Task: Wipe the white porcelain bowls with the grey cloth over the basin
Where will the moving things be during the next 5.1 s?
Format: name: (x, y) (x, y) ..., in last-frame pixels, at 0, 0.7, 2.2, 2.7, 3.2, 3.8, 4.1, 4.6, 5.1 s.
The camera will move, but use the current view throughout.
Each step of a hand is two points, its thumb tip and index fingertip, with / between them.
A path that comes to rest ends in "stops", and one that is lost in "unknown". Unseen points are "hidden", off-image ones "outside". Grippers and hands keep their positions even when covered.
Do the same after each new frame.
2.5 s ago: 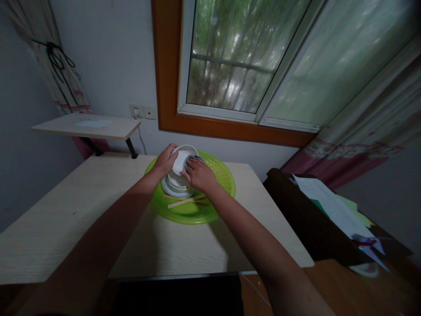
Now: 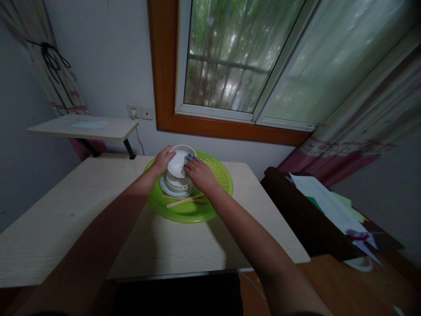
grey cloth: (189, 160) (184, 165) (180, 169) (185, 163) (180, 168) (187, 160) (181, 166) (185, 162) (190, 156)
right hand: (187, 173)/(186, 172) (178, 181)/(180, 172) (176, 183)/(175, 170) (177, 180)/(179, 169) (175, 186)/(174, 169) (180, 175)/(182, 167) (178, 185)/(176, 169) (183, 175)/(178, 169) (188, 170)/(188, 170)

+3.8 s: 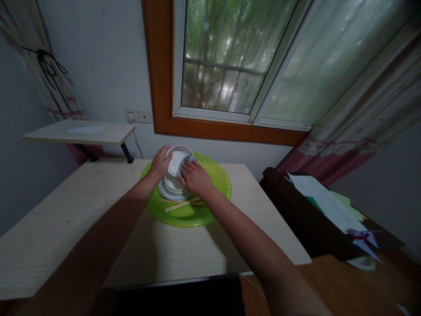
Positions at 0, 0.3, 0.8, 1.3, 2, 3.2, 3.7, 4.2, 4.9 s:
grey cloth: (185, 162) (180, 170) (183, 165) (188, 158) (178, 169) (187, 159) (185, 161) (183, 163) (180, 166)
right hand: (178, 178)/(180, 170) (176, 188)/(174, 172) (181, 178)/(176, 172) (186, 173)/(186, 172) (172, 189)/(171, 170) (185, 173)/(184, 172) (179, 181)/(179, 171) (177, 178)/(179, 169) (175, 182)/(175, 171)

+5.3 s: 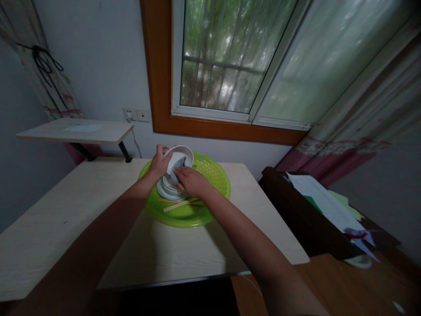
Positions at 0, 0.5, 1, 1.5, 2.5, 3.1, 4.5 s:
grey cloth: (178, 165) (182, 163) (174, 169) (185, 158) (185, 159) (174, 171) (180, 164)
right hand: (175, 183)/(175, 170) (176, 179)/(178, 170) (172, 185)/(169, 171) (180, 175)/(180, 168) (176, 176)/(179, 170) (169, 189)/(168, 171) (175, 178)/(175, 171)

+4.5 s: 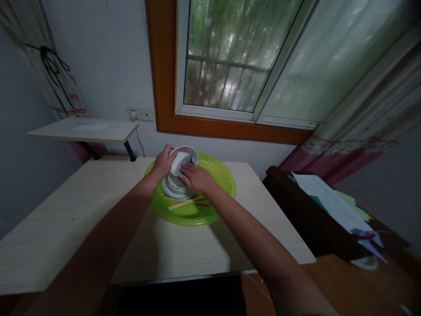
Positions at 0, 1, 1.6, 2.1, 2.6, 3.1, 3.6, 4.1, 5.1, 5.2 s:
grey cloth: (185, 162) (187, 160) (180, 171) (191, 158) (189, 156) (180, 169) (187, 158) (183, 166) (189, 158) (186, 162)
right hand: (179, 177)/(180, 170) (180, 177)/(182, 170) (176, 189)/(174, 173) (189, 173)/(186, 170) (190, 170)/(188, 169) (179, 185)/(174, 172) (183, 174)/(182, 168) (181, 185)/(173, 168) (190, 172)/(185, 169) (187, 178)/(180, 170)

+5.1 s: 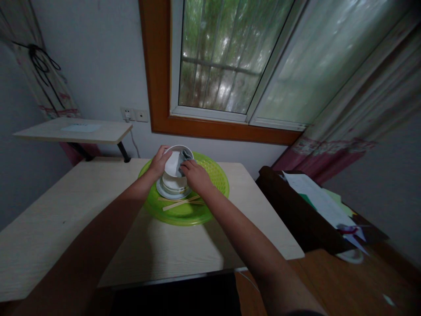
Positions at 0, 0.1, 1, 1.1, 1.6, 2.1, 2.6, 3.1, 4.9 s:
grey cloth: (184, 159) (180, 162) (185, 157) (185, 158) (175, 172) (187, 163) (200, 157) (195, 155) (182, 168)
right hand: (185, 173)/(180, 170) (182, 178)/(175, 170) (181, 171)/(181, 167) (181, 174)/(180, 170) (177, 185)/(167, 170) (189, 172)/(182, 168) (207, 155)/(206, 152) (195, 159)/(201, 152) (177, 180)/(182, 173)

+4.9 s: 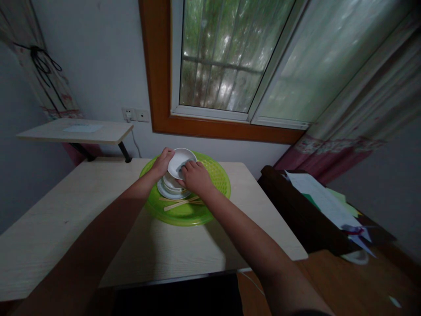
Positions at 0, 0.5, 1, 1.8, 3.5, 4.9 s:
right hand: (178, 181)/(184, 173) (174, 191)/(172, 170) (176, 180)/(182, 175) (182, 175)/(179, 172) stops

